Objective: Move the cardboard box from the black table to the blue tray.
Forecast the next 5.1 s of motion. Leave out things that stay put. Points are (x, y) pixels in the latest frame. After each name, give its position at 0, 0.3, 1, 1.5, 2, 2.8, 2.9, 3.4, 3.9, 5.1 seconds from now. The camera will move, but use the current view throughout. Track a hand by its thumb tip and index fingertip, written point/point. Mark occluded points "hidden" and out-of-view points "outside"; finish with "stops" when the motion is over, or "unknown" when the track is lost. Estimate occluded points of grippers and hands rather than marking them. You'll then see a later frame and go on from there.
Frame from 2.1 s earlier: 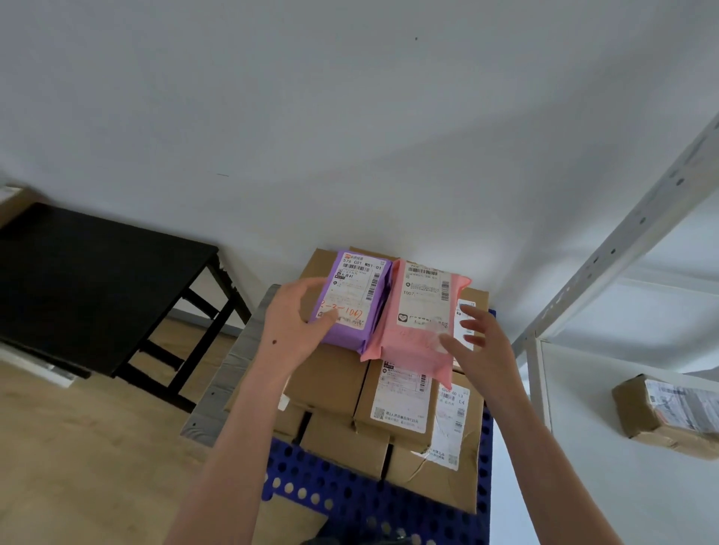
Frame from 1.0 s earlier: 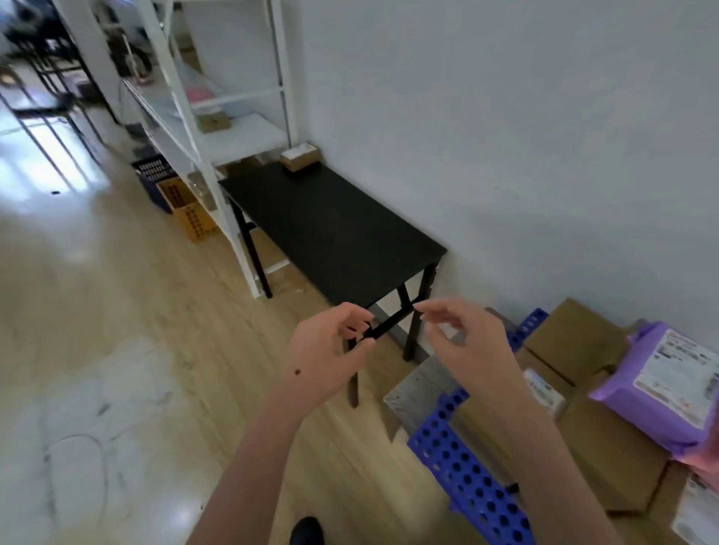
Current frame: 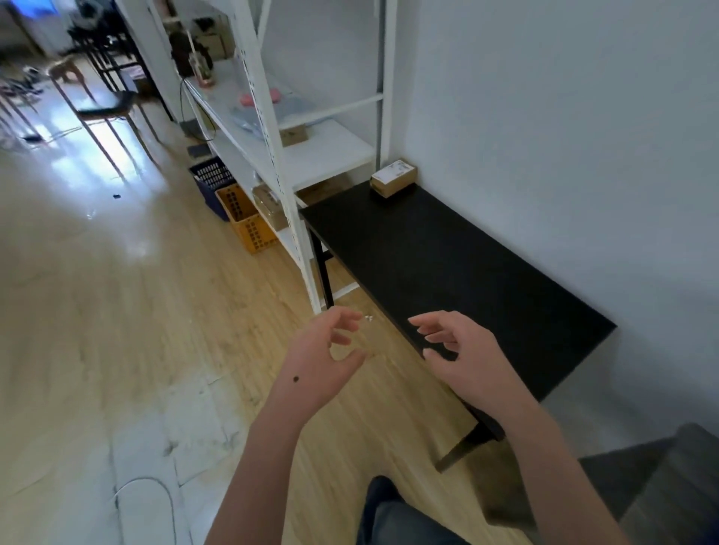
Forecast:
small cardboard box with white label: (393, 178) (393, 178) (393, 178) (393, 178) (393, 178) (394, 188) (396, 190) (399, 179) (401, 147) (370, 223)
left hand: (368, 349)/(368, 315) (359, 272)/(359, 244) (333, 180)/(340, 162) (355, 163)/(360, 156) (372, 172)/(374, 168) (381, 183)/(379, 183) (381, 181)/(379, 181) (380, 167)/(384, 163) (370, 132)/(383, 126) (329, 198)/(350, 183)
right hand: (421, 351)/(408, 319) (404, 284)/(390, 251) (355, 194)/(354, 164) (374, 173)/(375, 160) (385, 177)/(399, 177) (392, 180)/(404, 185) (392, 181)/(402, 185) (395, 171)/(404, 173) (385, 144)/(404, 142) (319, 224)/(360, 228)

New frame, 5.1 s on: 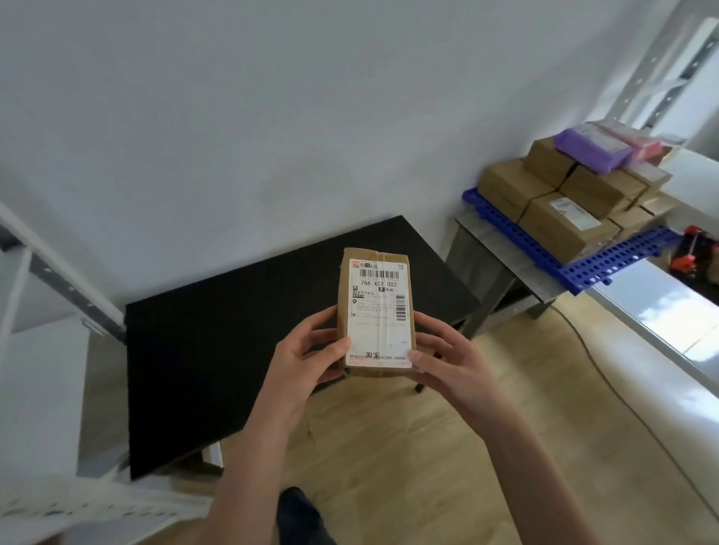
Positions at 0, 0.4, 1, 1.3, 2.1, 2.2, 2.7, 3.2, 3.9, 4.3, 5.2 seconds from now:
small cardboard box with white label: (377, 312) (545, 389) (641, 337) (662, 272) (711, 207) (718, 199) (709, 171) (674, 121) (633, 113) (624, 121) (622, 123)
left hand: (351, 344)/(342, 309) (526, 423)/(505, 380) (607, 351)/(600, 324) (629, 285)/(617, 266) (693, 218)/(681, 206) (703, 211)/(689, 199) (700, 180)/(682, 173) (667, 131)/(659, 121) (629, 120)/(634, 108) (621, 125)/(610, 123) (581, 140)/(570, 139)
right hand: (407, 360)/(407, 317) (592, 451)/(575, 393) (680, 382)/(675, 347) (692, 305)/(700, 280) outside outside outside (697, 136)/(696, 117) (651, 118)/(636, 108) (644, 127)/(629, 116) (628, 131)/(610, 136)

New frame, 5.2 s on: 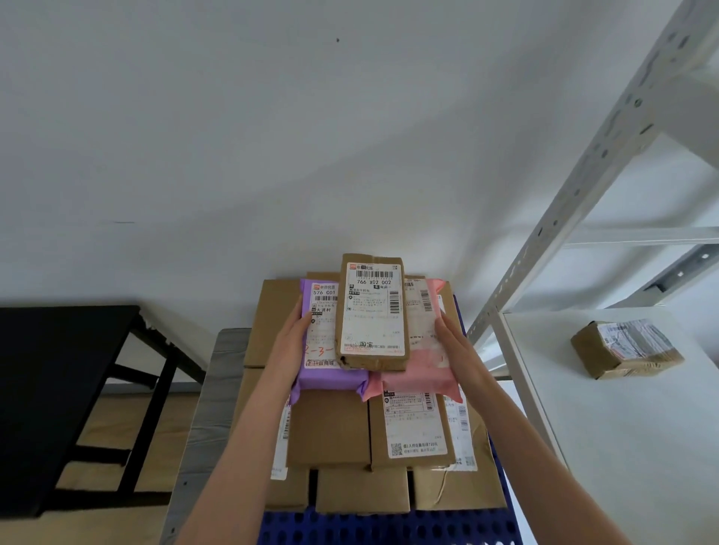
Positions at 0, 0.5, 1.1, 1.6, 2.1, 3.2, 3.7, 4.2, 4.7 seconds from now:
blue perforated plastic tray: (388, 528) (388, 528) (388, 528) (388, 528) (388, 528) (388, 528) (388, 528) (368, 534) (365, 543)
left hand: (313, 309)/(317, 295) (262, 351)/(247, 337) (275, 376)/(249, 347) (275, 396)/(241, 355) (288, 482)/(241, 450) (309, 465)/(296, 435) outside outside outside
right hand: (433, 320)/(421, 311) (450, 357)/(439, 351) (435, 363)/(439, 346) (436, 386)/(454, 349) (441, 466)/(468, 417) (440, 437)/(443, 426) outside/(423, 537) outside outside

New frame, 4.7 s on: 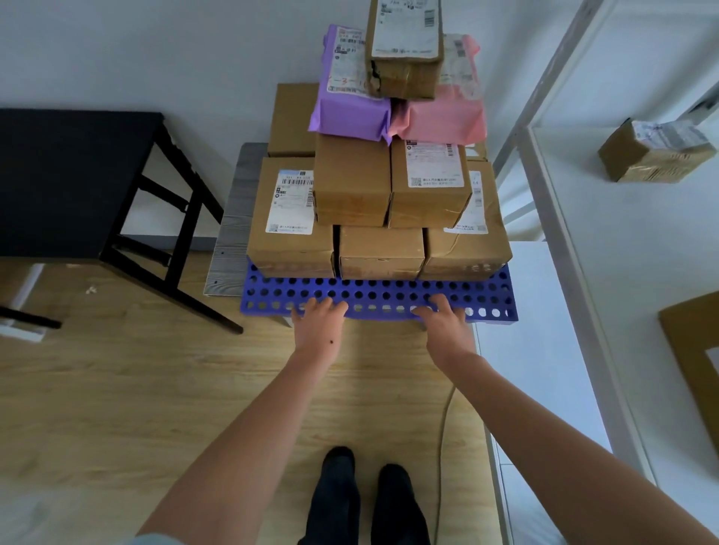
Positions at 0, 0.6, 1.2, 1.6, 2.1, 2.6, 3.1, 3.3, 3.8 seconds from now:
blue perforated plastic tray: (380, 300) (366, 324) (363, 301) (361, 318) (336, 341) (338, 308) (345, 295) stops
left hand: (333, 322)/(341, 309) (321, 344)/(329, 334) (317, 316)/(326, 305) (323, 333)/(324, 325) (294, 358)/(296, 350) (290, 326)/(298, 316) (298, 311)/(307, 304) (297, 310)/(308, 301) (292, 307)/(305, 296)
right hand: (445, 335)/(418, 304) (423, 366)/(405, 330) (420, 329)/(402, 306) (417, 343)/(398, 320) (391, 373)/(372, 346) (391, 337)/(373, 312) (396, 321)/(381, 296) (395, 315)/(382, 295) (394, 314)/(380, 294)

